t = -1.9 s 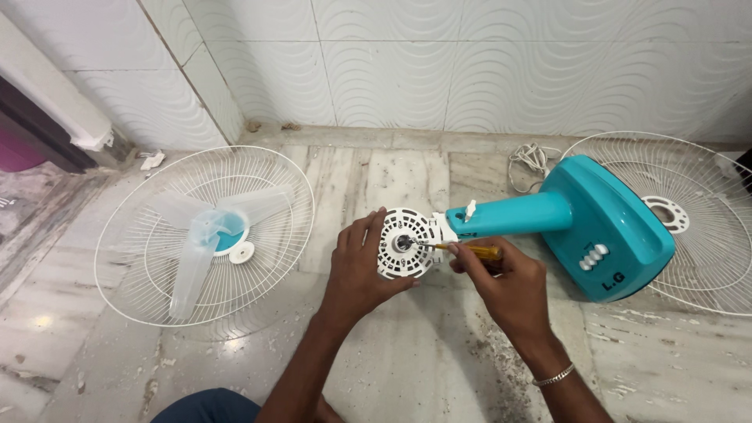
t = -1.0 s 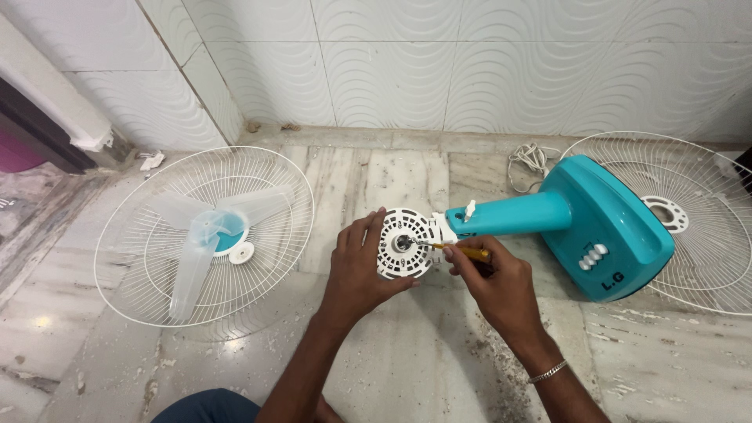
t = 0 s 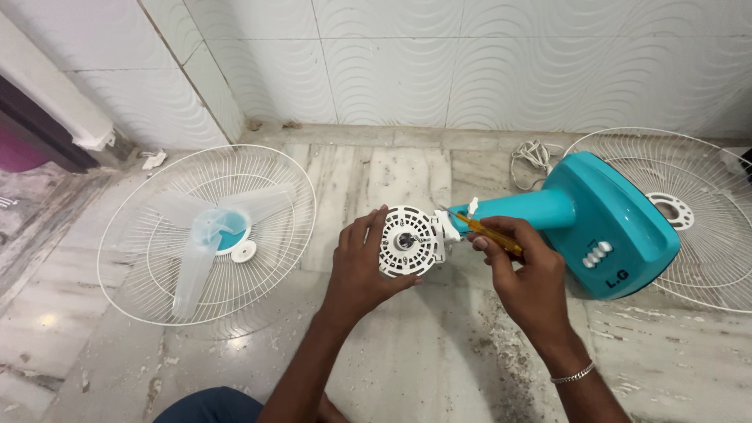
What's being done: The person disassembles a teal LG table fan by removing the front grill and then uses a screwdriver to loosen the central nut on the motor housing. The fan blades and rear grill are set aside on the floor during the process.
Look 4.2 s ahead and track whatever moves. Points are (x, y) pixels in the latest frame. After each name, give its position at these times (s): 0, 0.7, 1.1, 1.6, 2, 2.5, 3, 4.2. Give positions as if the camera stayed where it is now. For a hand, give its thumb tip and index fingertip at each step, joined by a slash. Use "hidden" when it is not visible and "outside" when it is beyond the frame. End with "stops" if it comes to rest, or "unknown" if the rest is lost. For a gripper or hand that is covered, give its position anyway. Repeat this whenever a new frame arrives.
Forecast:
yellow-handled screwdriver: (486, 233) (462, 245) (464, 244) (465, 244) (466, 244) (450, 251) (464, 241) (461, 244)
right hand: (483, 242)/(485, 223) (453, 250)/(455, 238) (457, 250)/(458, 241) (460, 246)/(460, 239) (462, 245)/(460, 239) (451, 263)/(454, 246) (464, 253)/(458, 233) (454, 250)/(454, 237)

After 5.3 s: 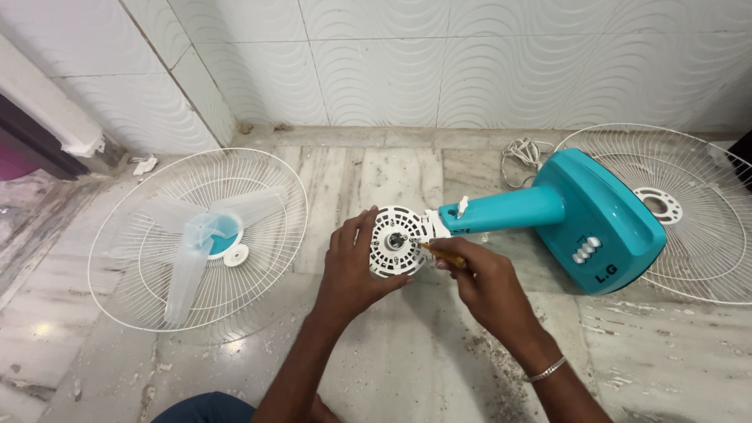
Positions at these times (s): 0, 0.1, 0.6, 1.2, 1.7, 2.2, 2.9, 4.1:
yellow-handled screwdriver: (442, 254) (453, 246) (451, 243) (449, 243) (448, 244) (450, 251) (455, 239) (447, 250)
right hand: (455, 266)/(434, 242) (457, 257)/(440, 233) (444, 250)/(448, 235) (443, 250)/(446, 237) (440, 252)/(444, 239) (451, 258)/(437, 242) (449, 247)/(451, 233) (437, 254)/(445, 246)

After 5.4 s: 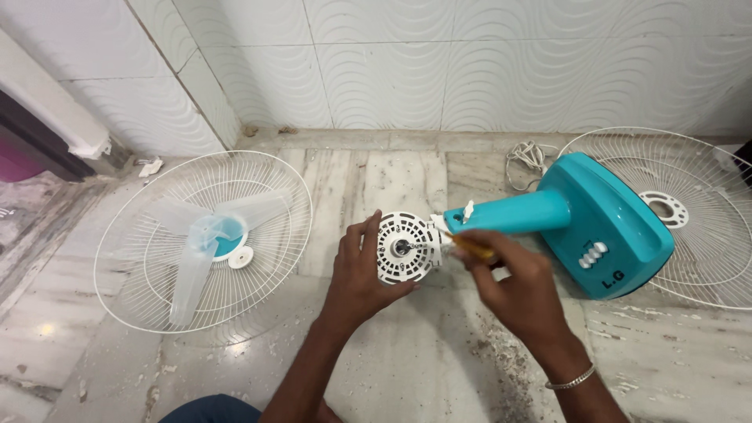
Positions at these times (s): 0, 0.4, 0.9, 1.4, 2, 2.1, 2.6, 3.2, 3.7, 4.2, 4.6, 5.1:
yellow-handled screwdriver: (466, 244) (459, 248) (458, 250) (459, 250) (459, 251) (457, 251) (439, 257) (501, 231) (524, 299) (514, 319) (517, 331) (517, 331)
right hand: (458, 257)/(461, 235) (452, 252)/(454, 245) (450, 253)/(453, 247) (450, 252)/(454, 250) (450, 251)/(455, 253) (447, 253)/(454, 252) (459, 271)/(444, 256) (498, 239)/(503, 225) (523, 308)/(529, 295) (520, 327)/(530, 325) (522, 321)/(531, 321) (511, 274)/(523, 269)

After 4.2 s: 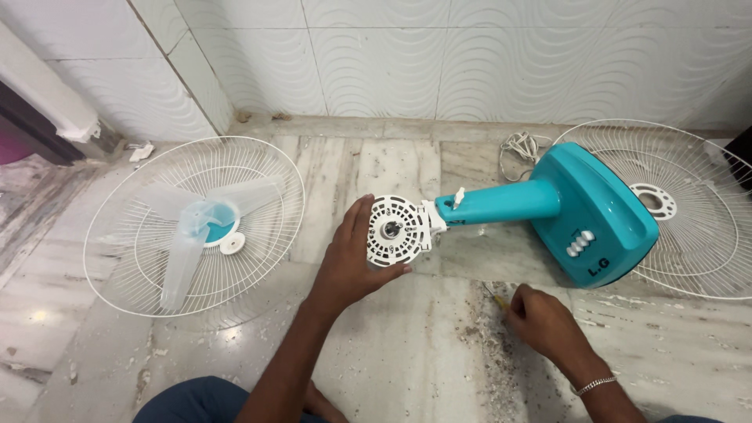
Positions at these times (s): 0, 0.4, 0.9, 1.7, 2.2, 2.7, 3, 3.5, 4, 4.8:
right hand: (508, 311)/(518, 309) (509, 306)/(519, 306) (500, 259)/(511, 254) (412, 232)/(417, 222) (407, 235)/(414, 224) (409, 235)/(410, 226) (408, 237)/(410, 228) (406, 238)/(411, 227) (436, 222)/(438, 213) (501, 325)/(512, 312)

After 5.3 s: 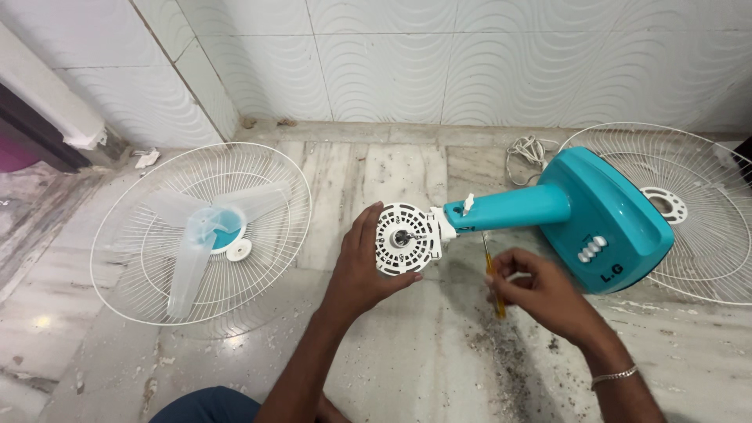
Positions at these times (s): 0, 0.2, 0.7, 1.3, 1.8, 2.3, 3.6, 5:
yellow-handled screwdriver: (493, 280) (479, 242) (470, 231) (467, 241) (460, 245) (454, 247) (473, 238) (448, 248)
right hand: (494, 281)/(494, 279) (486, 258)/(484, 237) (472, 236)/(480, 217) (466, 244)/(471, 229) (458, 250)/(465, 234) (450, 257)/(461, 231) (467, 244)/(476, 229) (447, 263)/(446, 239)

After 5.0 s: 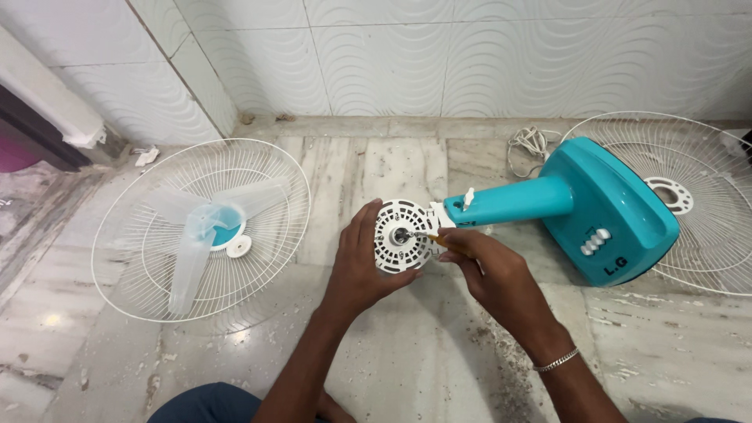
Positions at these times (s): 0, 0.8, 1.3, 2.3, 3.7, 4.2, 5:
yellow-handled screwdriver: (448, 243) (460, 243) (461, 243) (460, 242) (462, 238) (459, 247) (458, 246)
right hand: (447, 258)/(445, 234) (454, 240)/(459, 236) (454, 241)/(461, 235) (450, 247)/(463, 237) (456, 247)/(468, 230) (450, 247)/(459, 242) (449, 247)/(461, 241)

